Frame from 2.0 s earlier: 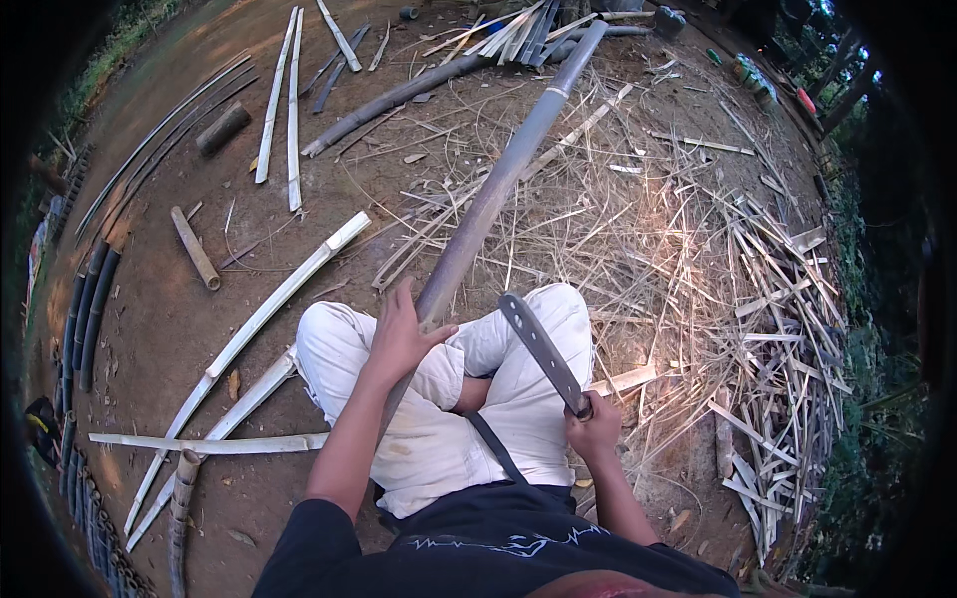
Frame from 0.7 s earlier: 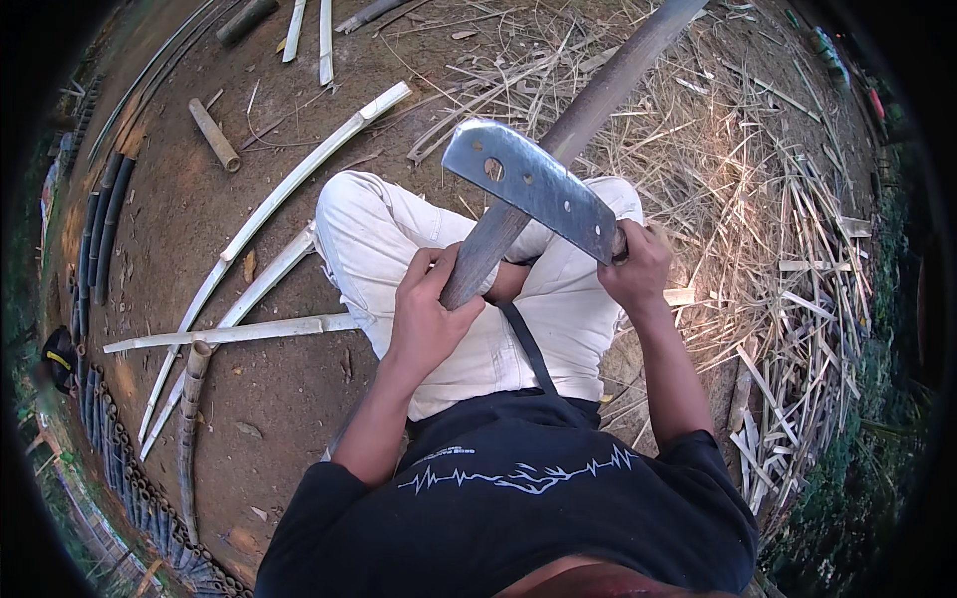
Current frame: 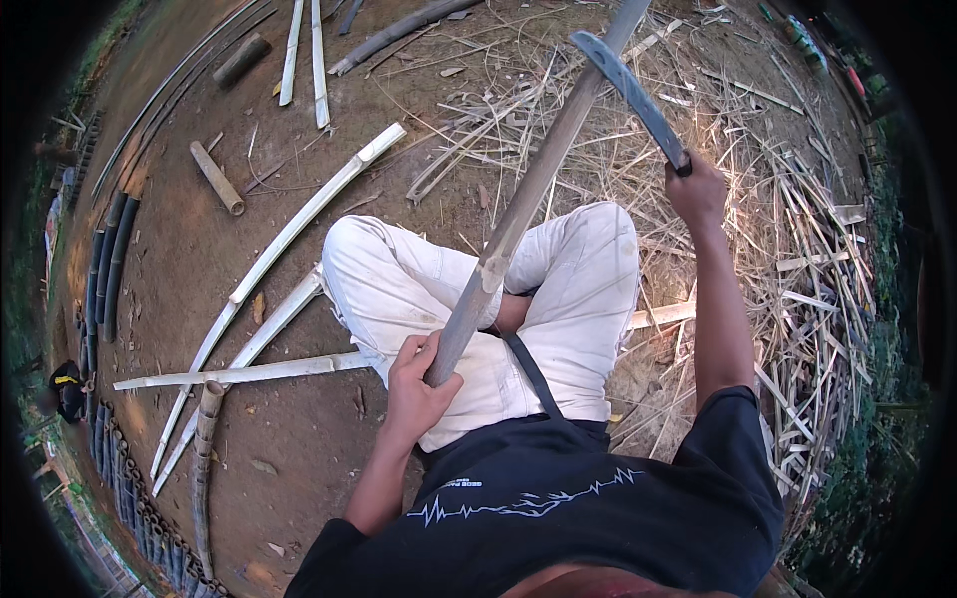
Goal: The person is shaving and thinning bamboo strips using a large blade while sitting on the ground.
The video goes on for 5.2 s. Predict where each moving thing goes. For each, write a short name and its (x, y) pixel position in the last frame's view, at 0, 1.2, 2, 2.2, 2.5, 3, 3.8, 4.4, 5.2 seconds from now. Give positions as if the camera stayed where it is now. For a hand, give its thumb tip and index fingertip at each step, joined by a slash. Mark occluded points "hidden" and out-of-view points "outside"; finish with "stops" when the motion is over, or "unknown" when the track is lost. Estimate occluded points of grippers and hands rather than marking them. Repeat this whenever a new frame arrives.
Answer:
large steel cleaver with holes: (646, 111) (507, 262) (494, 253) (492, 277) (511, 268) (520, 212) (536, 243) (570, 173) (629, 119)
split bamboo strip with dark back: (516, 221) (527, 219) (512, 215) (511, 226) (519, 226) (506, 230) (526, 198) (526, 216) (532, 229)
left hand: (452, 376)/(443, 334) (495, 336)/(495, 325) (477, 306)/(479, 311) (475, 313)/(475, 316) (489, 312)/(488, 318) (483, 310)/(483, 314) (474, 331)/(472, 337) (495, 317)/(496, 320) (450, 398)/(449, 399)
right hand: (668, 165)/(679, 169) (581, 289)/(590, 274) (557, 280)/(563, 264) (559, 286)/(566, 273) (579, 273)/(585, 260) (583, 251)/(587, 240) (626, 248)/(621, 232) (624, 228)/(631, 216) (655, 175)/(664, 170)

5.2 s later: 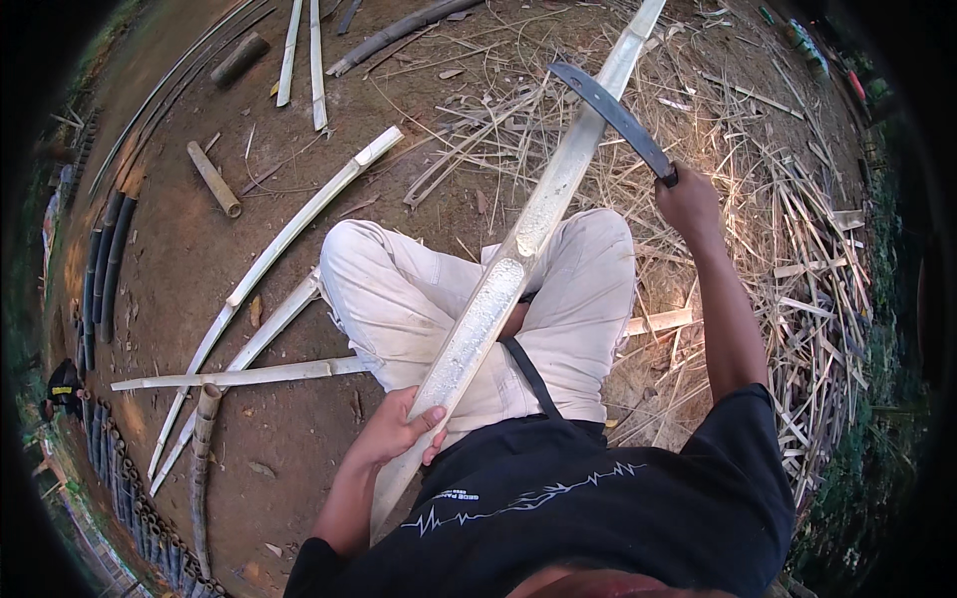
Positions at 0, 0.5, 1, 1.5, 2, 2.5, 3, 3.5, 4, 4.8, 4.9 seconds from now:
large steel cleaver with holes: (631, 130) (710, 249) (662, 340) (667, 326) stops
split bamboo strip with dark back: (531, 236) (537, 204) (487, 162) (434, 153) (337, 135) (306, 161) outside (275, 34) stops
left hand: (447, 407)/(447, 407) (402, 385)/(407, 391) (396, 313)/(418, 324) outside (328, 431)/(299, 395) (384, 447)/(353, 452) outside (409, 252)/(398, 229) (373, 244)/(416, 237) (303, 246)/(299, 235) (302, 248)/(298, 236)
right hand: (656, 186)/(665, 181) (688, 271)/(691, 281) (627, 333)/(640, 329) (372, 384)/(351, 376) (325, 285)/(323, 293) (286, 222)/(293, 229) (534, 263)/(532, 254) (507, 280)/(512, 279) (513, 276)/(518, 276) (512, 284)/(521, 288) (511, 285)/(521, 288)

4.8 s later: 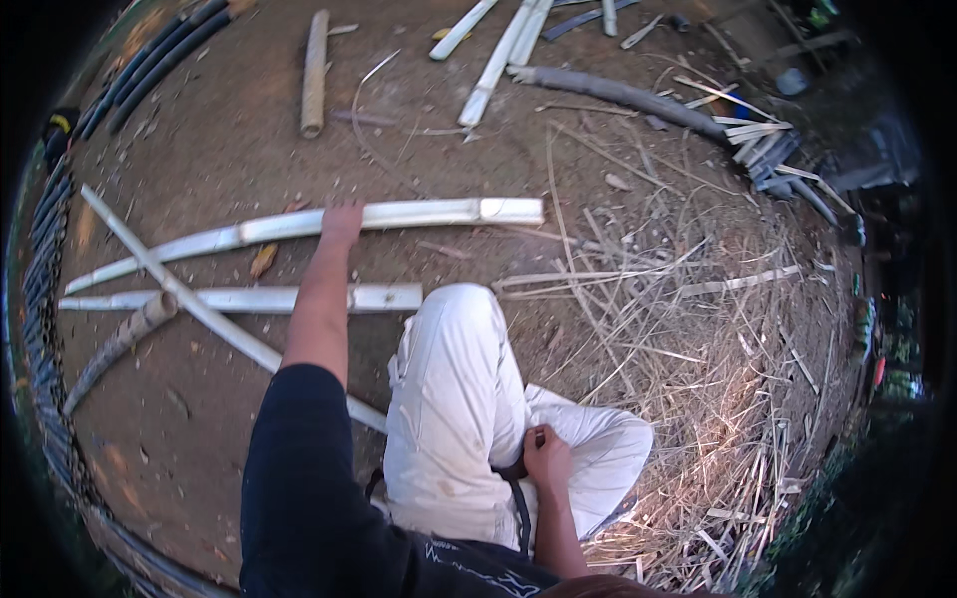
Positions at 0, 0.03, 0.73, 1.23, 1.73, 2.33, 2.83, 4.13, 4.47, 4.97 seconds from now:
wide pale split bamboo strip: (284, 226) (285, 229) (327, 261) (297, 277) (300, 259) (372, 266) (393, 281) (384, 239) (376, 242) (406, 250)
narrow pale split bamboo strip: (217, 323) (217, 323) (217, 323) (217, 323) (217, 323) (217, 323) (264, 295) (244, 315) (238, 311) (246, 311)
left hand: (354, 223)/(358, 207) (352, 225)/(356, 208) (416, 269)/(419, 244) (413, 301)/(389, 286) (498, 352)/(475, 325) (484, 333)/(459, 311) (324, 320)/(303, 341) (314, 344)/(291, 361) stops
right hand: (532, 431)/(534, 434) (530, 431)/(534, 434) (530, 313)/(544, 287) (515, 287)/(517, 256) (519, 257)/(523, 223) (638, 315)/(649, 291) (629, 342)/(644, 321) (607, 310)/(615, 266) (561, 284)/(568, 243) (632, 313)/(638, 275)

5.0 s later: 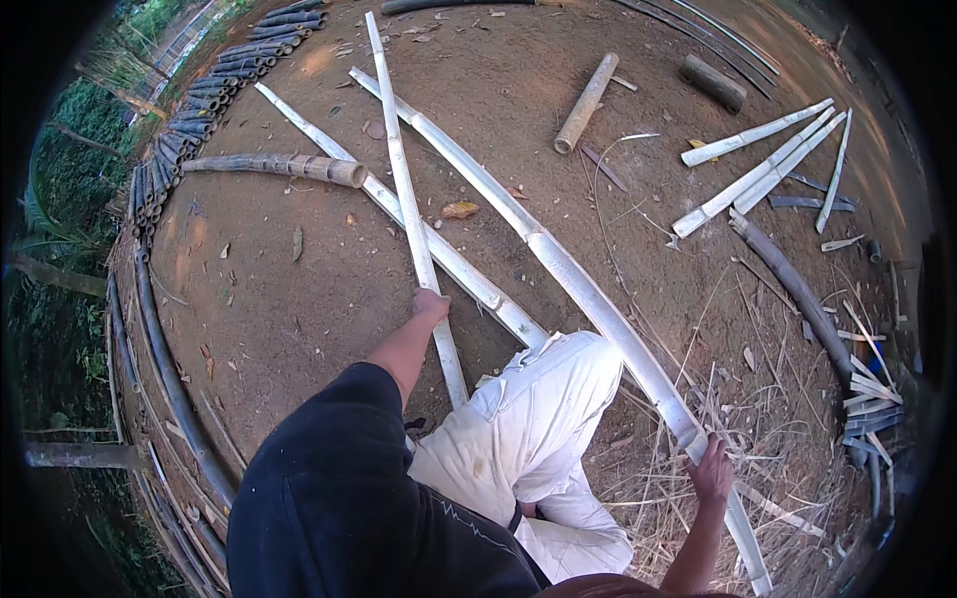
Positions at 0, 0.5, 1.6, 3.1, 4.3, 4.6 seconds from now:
wide pale split bamboo strip: (583, 289) (635, 369) (583, 473) (583, 523) (625, 563) (641, 552)
left hand: (447, 299)/(418, 295) (557, 245)/(550, 267) (332, 254)/(330, 266) (522, 503)/(491, 499) (493, 493)/(478, 487) (496, 511)/(486, 501)
right hand: (688, 465)/(714, 439) (680, 578)/(708, 560) (629, 532)/(645, 520) (486, 580)/(486, 594) (599, 572)/(602, 571) (559, 589)/(558, 589)

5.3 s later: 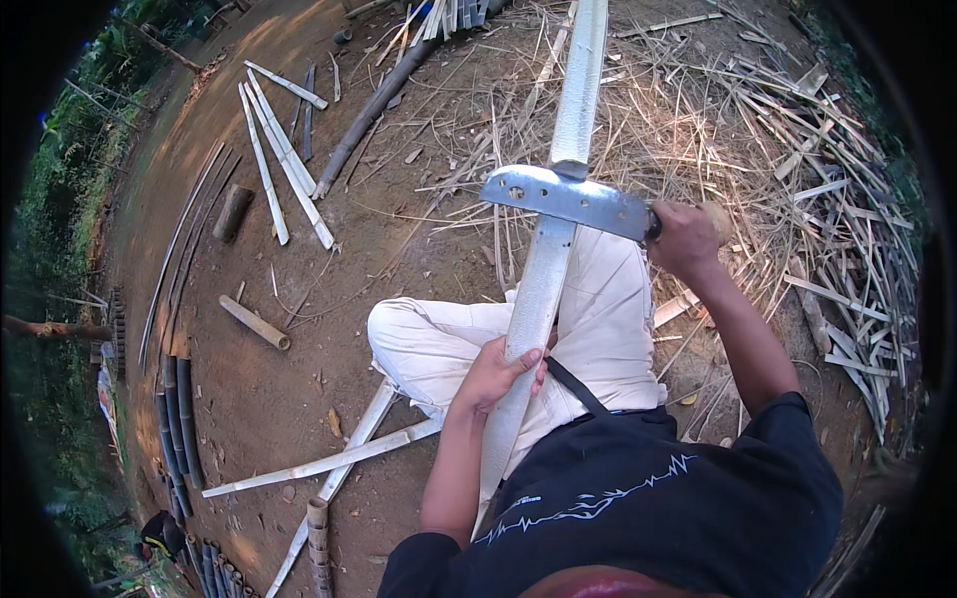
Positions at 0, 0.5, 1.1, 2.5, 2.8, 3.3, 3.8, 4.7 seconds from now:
large steel cleaver with holes: (591, 205) (560, 271) (593, 192) (514, 293) (515, 290) (530, 209) (541, 251) (541, 284)
wide pale split bamboo strip: (568, 167) (585, 146) (603, 159) (508, 179) (509, 177) (539, 174) (538, 154) (571, 195)
left hand: (543, 352)/(546, 353) (556, 319)/(556, 327) (557, 323)/(556, 329) (478, 292)/(490, 337) (482, 317)/(490, 338) (512, 332)/(515, 343) (525, 318)/(527, 325) (522, 360)/(522, 365)
right hand: (648, 232)/(655, 229) (634, 239)/(638, 235) (652, 238)/(659, 224) (607, 322)/(595, 271) (574, 319)/(574, 276) (593, 241)/(598, 233) (612, 221)/(612, 215) (610, 268)/(610, 261)

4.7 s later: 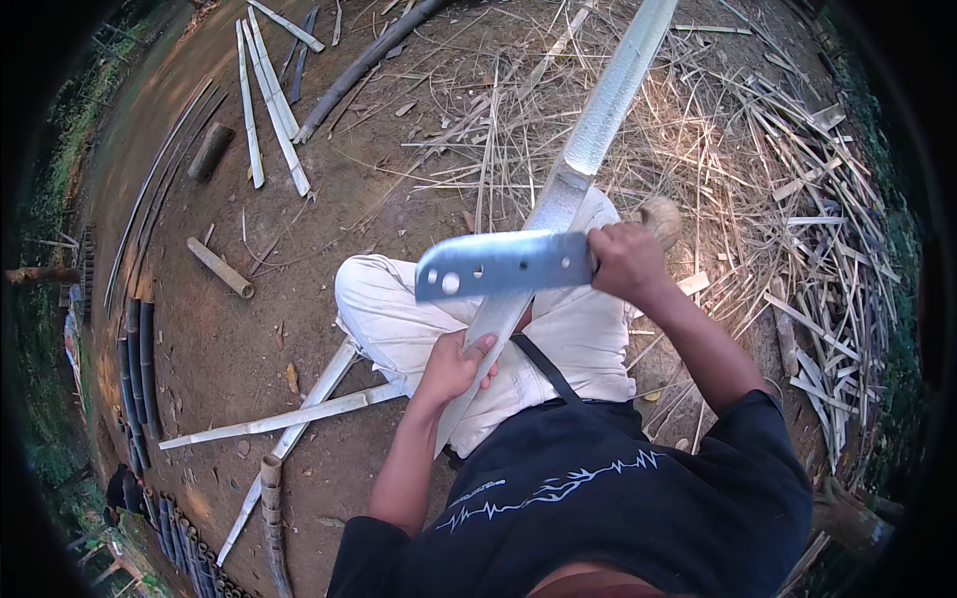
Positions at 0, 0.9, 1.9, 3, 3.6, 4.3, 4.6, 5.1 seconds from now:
large steel cleaver with holes: (529, 262) (564, 162) (549, 147) (534, 220) (540, 202) (522, 177) (529, 229) (532, 215)
wide pale split bamboo strip: (573, 175) (522, 183) (491, 288) (491, 262) (498, 283) (501, 255) (503, 290) (508, 275)
left hand: (496, 337)/(494, 341) (482, 351)/(484, 365) (444, 447)/(447, 458) (495, 287)/(500, 302) (500, 293)/(502, 322) (490, 321)/(493, 356) (490, 346)/(492, 370) (488, 349)/(493, 369)
right hand: (599, 256)/(600, 248) (621, 198)/(627, 192) (594, 172)/(600, 171) (571, 264)/(584, 250) (598, 211)/(604, 205) (585, 204)/(592, 192) (593, 226)/(600, 214) (594, 230)/(599, 213)

